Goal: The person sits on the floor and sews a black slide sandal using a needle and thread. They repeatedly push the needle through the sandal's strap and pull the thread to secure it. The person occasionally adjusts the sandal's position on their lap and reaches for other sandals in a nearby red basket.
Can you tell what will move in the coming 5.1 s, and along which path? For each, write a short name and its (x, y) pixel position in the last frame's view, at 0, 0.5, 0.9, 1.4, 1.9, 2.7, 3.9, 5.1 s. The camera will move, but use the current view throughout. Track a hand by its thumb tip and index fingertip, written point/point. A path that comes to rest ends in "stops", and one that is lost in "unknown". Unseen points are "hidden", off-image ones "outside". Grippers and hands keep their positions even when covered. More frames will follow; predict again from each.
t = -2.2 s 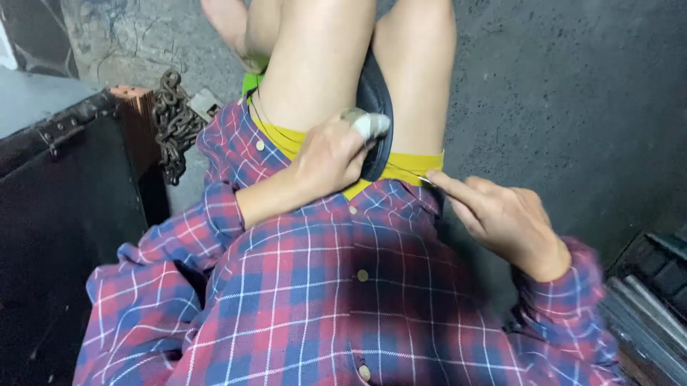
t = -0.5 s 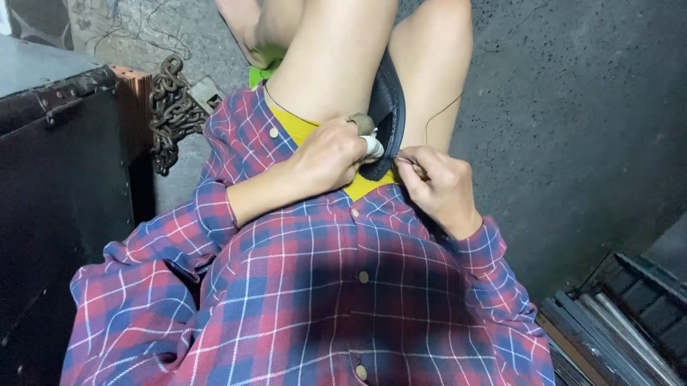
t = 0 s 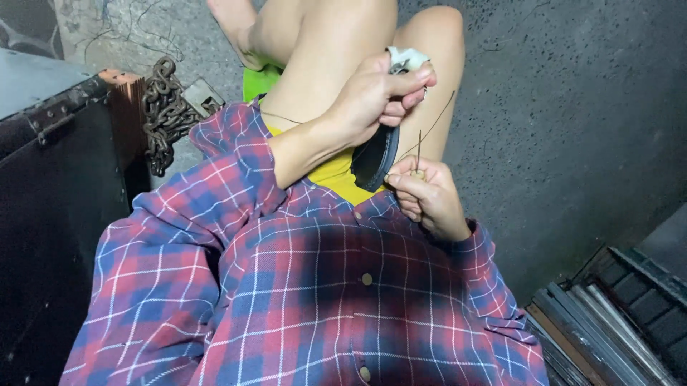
black slide sandal: (381, 139) (384, 115) (378, 127) (385, 123) (389, 117) (383, 122) (382, 121) (379, 129)
wooden-handled sewing awl: (418, 169) (430, 181) (407, 180) (399, 170) (404, 173) hidden (444, 190) (591, 177)
black thread: (435, 125) (434, 133) (311, 113) (298, 96) (303, 98) (293, 111) (300, 124) (422, 164)
left hand: (431, 74)/(428, 85) (401, 145)/(399, 144) (254, 37)/(249, 30) (380, 192)/(391, 133) (387, 190)/(396, 136) (367, 173)/(357, 176) (384, 179)/(365, 172) (364, 164)/(372, 155)
right hand: (388, 175)/(394, 182) (403, 181)/(400, 175) (415, 189)/(399, 166) (422, 187)/(397, 167) (425, 185)/(402, 171) (403, 186)/(394, 176) (417, 192)/(421, 171) (640, 152)/(626, 139)

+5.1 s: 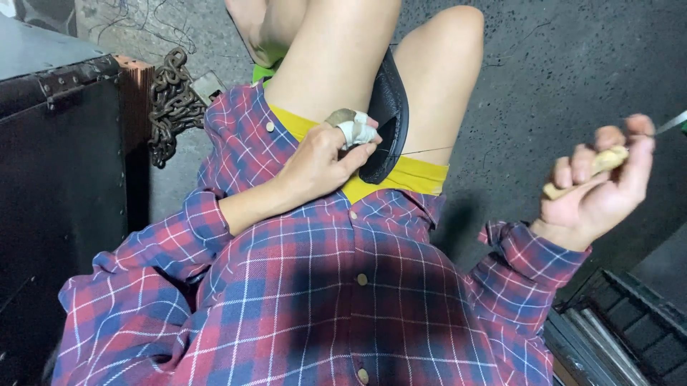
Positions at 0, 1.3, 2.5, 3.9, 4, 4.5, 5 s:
black slide sandal: (389, 113) (391, 114) (396, 104) (400, 100) stops
wooden-handled sewing awl: (597, 168) (431, 151) (405, 149) (409, 146) stops
black thread: (429, 150) (445, 93) (313, 74) stops
left hand: (372, 147)/(380, 140) (460, 25)/(451, 33) (390, 172)/(399, 109) (395, 173)/(404, 113) stops
right hand: (646, 144)/(631, 130) (398, 149)/(402, 159) (431, 166)/(405, 147) (438, 161)/(408, 143) stops

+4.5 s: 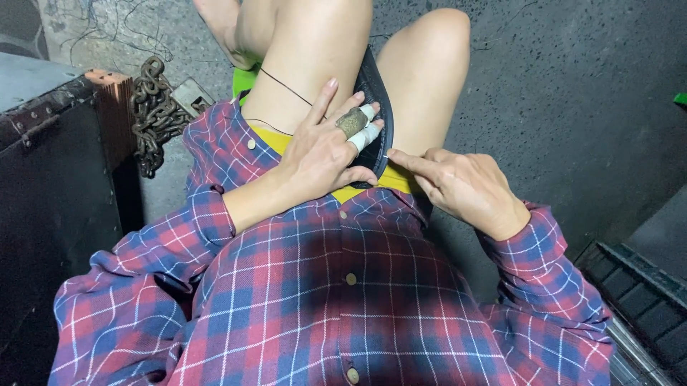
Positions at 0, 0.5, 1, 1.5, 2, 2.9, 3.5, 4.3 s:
black slide sandal: (379, 110) (379, 109) (379, 109) (380, 111) (379, 112) (392, 95) (389, 103) (379, 101)
wooden-handled sewing awl: (391, 158) (391, 157) (391, 157) (391, 157) hidden hidden (382, 167) (377, 167)
black thread: (290, 90) (289, 89) (290, 89) (289, 89) (297, 89) (287, 106) (285, 111) (280, 127)
left hand: (378, 183)/(384, 123) (379, 183)/(384, 124) (379, 183)/(384, 122) (379, 185)/(384, 124) (381, 182)/(382, 128) (383, 191)/(401, 148) (329, 177)/(333, 171) (366, 177)/(368, 158)
right hand: (420, 173)/(391, 156) (420, 169)/(392, 156) (420, 170)/(390, 153) (420, 168)/(392, 157) (407, 165)/(387, 159) (399, 191)/(391, 176) (400, 190)/(395, 180) (397, 190)/(389, 177)

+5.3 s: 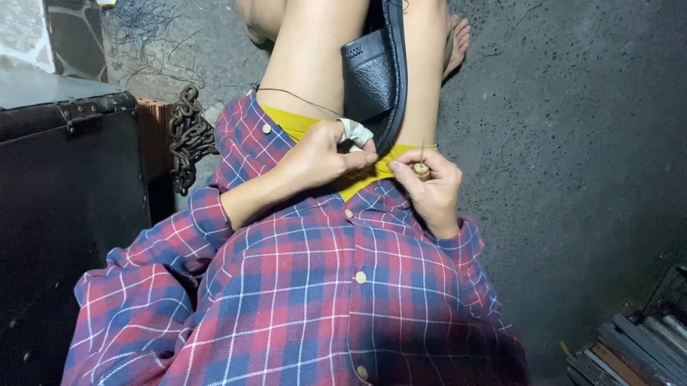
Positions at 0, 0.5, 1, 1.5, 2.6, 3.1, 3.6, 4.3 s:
wooden-handled sewing awl: (422, 168) (390, 154) (590, 170) (424, 143) (427, 153) hidden hidden hidden
black thread: (303, 101) (300, 96) (288, 93) (293, 91) (309, 53) (300, 66) (293, 78) (296, 79)
left hand: (374, 157)/(374, 150) (368, 149)/(366, 153) (355, 134)/(365, 120) (370, 141)/(372, 136) (375, 147)/(378, 142) unknown
right hand: (389, 160)/(397, 157) (399, 168)/(392, 154) (649, 156)/(637, 135) (397, 143)/(397, 141) (396, 155)/(399, 148) (411, 159)/(399, 134) (415, 155)/(398, 131) (400, 141)/(387, 130)

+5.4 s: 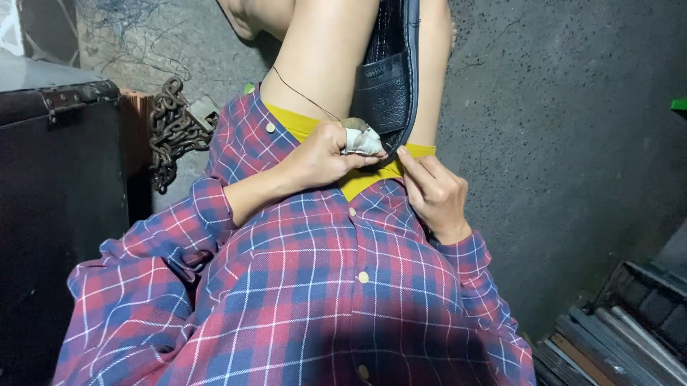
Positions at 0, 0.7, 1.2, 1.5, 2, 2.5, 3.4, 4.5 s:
black slide sandal: (390, 79) (388, 82) (383, 81) (384, 77) (386, 84) (385, 85) (378, 82) (373, 74)
wooden-handled sewing awl: (391, 146) (390, 146) (418, 165) (435, 177) (439, 183) (421, 180) (392, 152) (411, 134)
black thread: (304, 98) (301, 97) (303, 99) (300, 98) (300, 93) (307, 99) (305, 104) (337, 101)
left hand: (379, 163)/(385, 157) (377, 152)/(374, 149) (378, 161)/(364, 155) (392, 145)/(377, 136) (366, 141)/(369, 127) (364, 152)/(385, 145) (359, 155)/(364, 140) (317, 79)/(313, 80)
right hand: (408, 169)/(399, 155) (409, 169)/(400, 156) (408, 171)/(396, 157) (460, 202)/(439, 177) (444, 183)/(437, 174) (415, 176)/(410, 167) (390, 160)/(389, 150) (371, 142)/(387, 125)

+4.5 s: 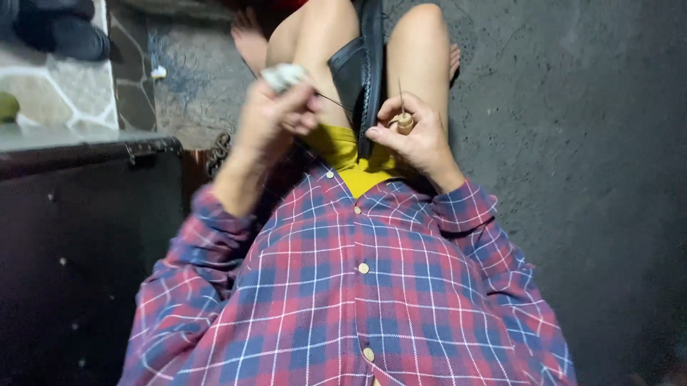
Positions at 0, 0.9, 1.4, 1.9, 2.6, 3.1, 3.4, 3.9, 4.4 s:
black slide sandal: (360, 75) (356, 69) (352, 71) (355, 70) (345, 63) (347, 64) (353, 78) (357, 83) (357, 92)
wooden-handled sewing awl: (404, 119) (390, 120) hidden hidden hidden hidden (358, 142) hidden hidden
black thread: (333, 101) hidden hidden hidden hidden hidden (329, 141) (330, 144) (330, 147)
left hand: (313, 85)/(310, 88) (363, 140)/(346, 138) (353, 135)/(352, 130) (349, 139)/(340, 140) (348, 131)/(329, 143) (356, 138)/(338, 145) (319, 148)/(318, 153) (315, 170)/(321, 166) (319, 149)/(325, 128)
right hand: (370, 132)/(382, 116) (391, 119)/(381, 96) (363, 130)/(342, 105) (376, 131)/(351, 112) (356, 112)/(335, 107) (343, 117)/(333, 111) (361, 144)/(353, 139) (360, 156)/(350, 148) (360, 156)/(348, 147)

